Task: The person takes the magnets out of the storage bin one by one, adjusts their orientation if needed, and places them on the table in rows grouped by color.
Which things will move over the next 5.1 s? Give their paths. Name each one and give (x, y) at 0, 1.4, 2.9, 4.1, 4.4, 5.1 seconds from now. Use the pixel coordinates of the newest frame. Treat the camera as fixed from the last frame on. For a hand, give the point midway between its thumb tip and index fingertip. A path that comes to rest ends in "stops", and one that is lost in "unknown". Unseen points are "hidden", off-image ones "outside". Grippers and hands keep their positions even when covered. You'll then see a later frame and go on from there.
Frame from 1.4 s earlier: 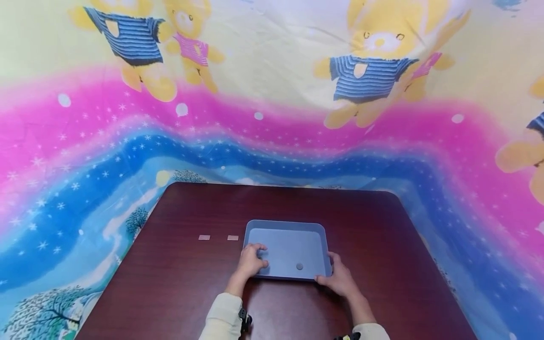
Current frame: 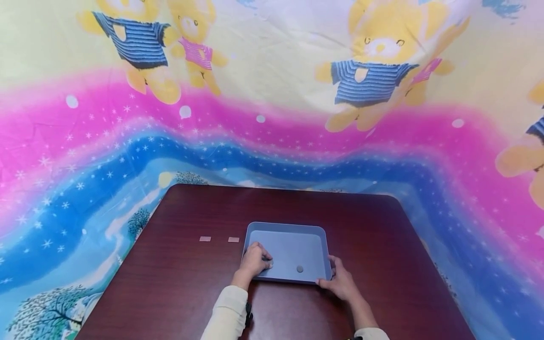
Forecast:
small round gray magnet: (270, 263) (267, 260) (228, 266) (227, 266) hidden hidden
left hand: (275, 264) (271, 262) (231, 268) (231, 265) (230, 262) (246, 257)

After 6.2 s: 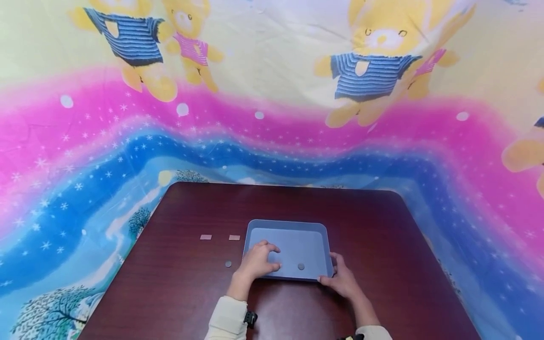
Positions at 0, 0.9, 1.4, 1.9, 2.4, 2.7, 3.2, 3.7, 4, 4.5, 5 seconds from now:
left hand: (283, 259) (300, 264) (303, 265) (304, 267) (305, 270) (305, 270) (305, 271) (304, 271) (304, 269) (304, 265) (300, 265)

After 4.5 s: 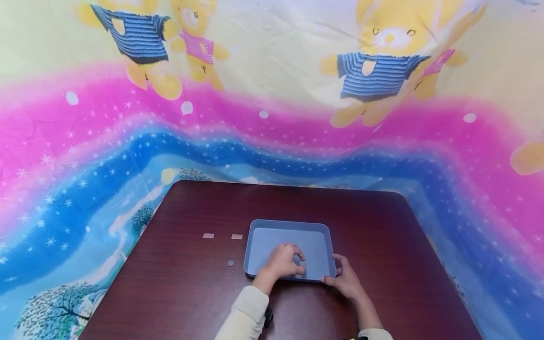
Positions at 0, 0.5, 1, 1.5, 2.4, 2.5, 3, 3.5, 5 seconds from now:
small round gray magnet: (303, 263) (299, 263) (285, 261) (263, 260) (233, 259) (230, 260) (217, 260) (207, 260) (201, 258)
left hand: (306, 266) (303, 266) (289, 264) (267, 262) (235, 262) (233, 263) (219, 262) (210, 263) (202, 260)

